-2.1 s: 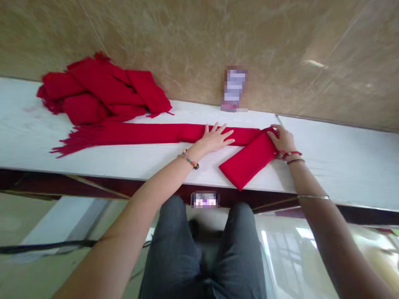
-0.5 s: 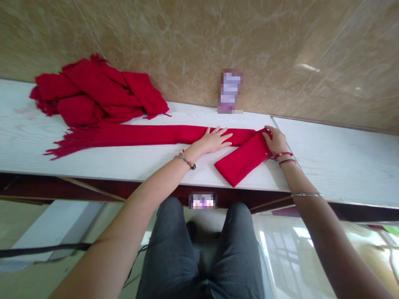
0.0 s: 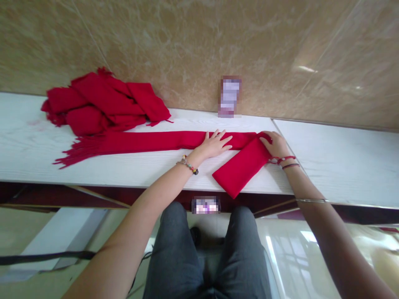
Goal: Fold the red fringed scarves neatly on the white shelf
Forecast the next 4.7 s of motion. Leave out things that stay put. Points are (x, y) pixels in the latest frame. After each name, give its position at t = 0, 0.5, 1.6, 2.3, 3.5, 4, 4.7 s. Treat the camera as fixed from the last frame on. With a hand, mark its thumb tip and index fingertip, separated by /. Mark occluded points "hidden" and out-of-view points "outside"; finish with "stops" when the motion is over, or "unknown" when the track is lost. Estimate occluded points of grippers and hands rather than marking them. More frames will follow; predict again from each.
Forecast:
red fringed scarf: (193, 140) (194, 140) (194, 136) (198, 136) (194, 137) (191, 137) (205, 139)
left hand: (232, 147)/(232, 137) (234, 144)/(236, 137) (232, 141)/(232, 132) (240, 157)/(239, 154) (227, 141)/(226, 131) (221, 142)/(220, 133) (200, 140)/(200, 132)
right hand: (259, 139)/(258, 135) (266, 134)/(260, 133) (267, 137)/(268, 127) (266, 133)/(268, 131) (264, 129)/(265, 119) (244, 144)/(240, 136) (217, 142)/(214, 132)

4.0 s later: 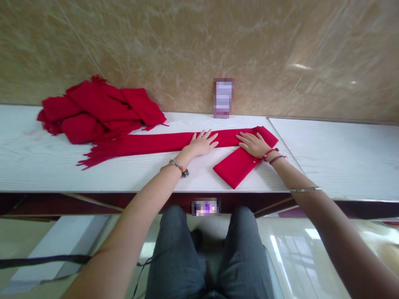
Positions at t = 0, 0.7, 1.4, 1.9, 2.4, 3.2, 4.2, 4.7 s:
red fringed scarf: (187, 140) (200, 141) (194, 141) (196, 141) (198, 141) (205, 141) (228, 149) (227, 150)
left hand: (216, 143)/(216, 135) (195, 142)/(196, 134) (122, 147)/(118, 140) (127, 135)/(121, 124) (146, 147)/(139, 137) (190, 107)/(188, 102) (220, 140)/(218, 142) (216, 140)/(217, 140)
right hand: (240, 144)/(236, 137) (212, 143)/(209, 133) (214, 144)/(210, 136) (212, 142)/(210, 136) (219, 136)/(216, 134) (223, 133)/(219, 132) (229, 139)/(223, 131) (247, 146)/(240, 146)

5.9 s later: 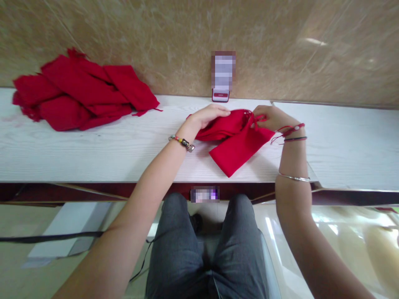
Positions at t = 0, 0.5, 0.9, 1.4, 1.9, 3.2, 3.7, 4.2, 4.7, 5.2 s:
red fringed scarf: (236, 137) (231, 137) (232, 136) (235, 139) (236, 141) (235, 144) (236, 142) (235, 142) (233, 143) (237, 145)
left hand: (229, 116)/(232, 119) (217, 115)/(221, 114) (213, 114)/(218, 113) (240, 124)/(241, 122) (243, 137)/(252, 130) (237, 139)/(245, 127) (239, 136)/(248, 124) (235, 135)/(242, 125) (238, 132)/(245, 125) (244, 132)/(249, 129)
right hand: (250, 124)/(248, 125) (252, 120)/(254, 119) (253, 125)/(253, 124) (249, 117)/(248, 117) (247, 115)/(248, 116) (256, 152)/(256, 126) (259, 148)/(262, 121) (257, 158)/(257, 140) (268, 152)/(258, 144) (279, 159)/(271, 153)

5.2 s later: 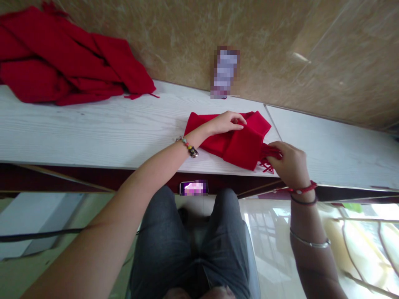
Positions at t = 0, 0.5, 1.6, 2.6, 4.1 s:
red fringed scarf: (234, 140) (240, 142) (230, 122) (228, 122) (229, 134)
left hand: (242, 129)/(246, 127) (241, 155)/(251, 137) (202, 125)/(216, 114) (208, 121)/(215, 110) (207, 113)/(207, 97)
right hand: (271, 156)/(265, 150) (276, 162)/(267, 156) (262, 132)/(256, 126) (240, 127)/(232, 123) (235, 140)/(238, 129)

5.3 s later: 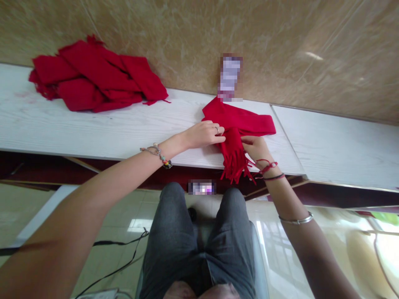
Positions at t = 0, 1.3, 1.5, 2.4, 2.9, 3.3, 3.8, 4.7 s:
red fringed scarf: (236, 131) (233, 131) (233, 129) (237, 130) (237, 130) (236, 131) (235, 129) (231, 114)
left hand: (219, 137)/(221, 141) (217, 143)/(224, 147) (218, 142)/(220, 146) (219, 137)/(228, 136) (218, 140)/(224, 140) (219, 137)/(220, 139) (220, 151)/(227, 148) (216, 116)/(218, 121)
right hand: (240, 145)/(233, 144) (237, 149)/(236, 145) (237, 148)/(235, 142) (229, 145)/(234, 145) (238, 137)/(239, 141) (236, 151)/(241, 148) (235, 146)/(242, 148) (227, 121)/(231, 121)

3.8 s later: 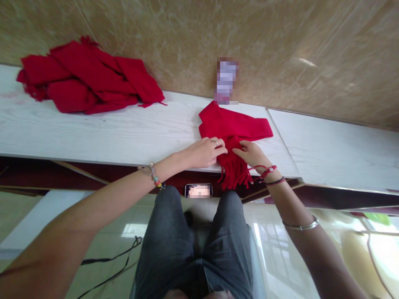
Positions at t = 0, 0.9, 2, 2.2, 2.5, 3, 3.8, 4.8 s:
red fringed scarf: (232, 133) (227, 118) (227, 123) (226, 124) (225, 123) (223, 122) (225, 125) (237, 129)
left hand: (216, 154)/(224, 152) (213, 119)/(215, 125) (205, 135)/(219, 135) (203, 136)/(219, 138) (206, 136)/(218, 136) (205, 133)/(219, 134) (213, 143)/(219, 136) (217, 129)/(214, 129)
right hand: (231, 150)/(238, 152) (223, 124)/(228, 124) (223, 145)/(218, 139) (216, 153)/(210, 151) (214, 150)/(214, 153) (216, 166)/(214, 166) (244, 166)/(239, 169) (240, 138)/(243, 128)

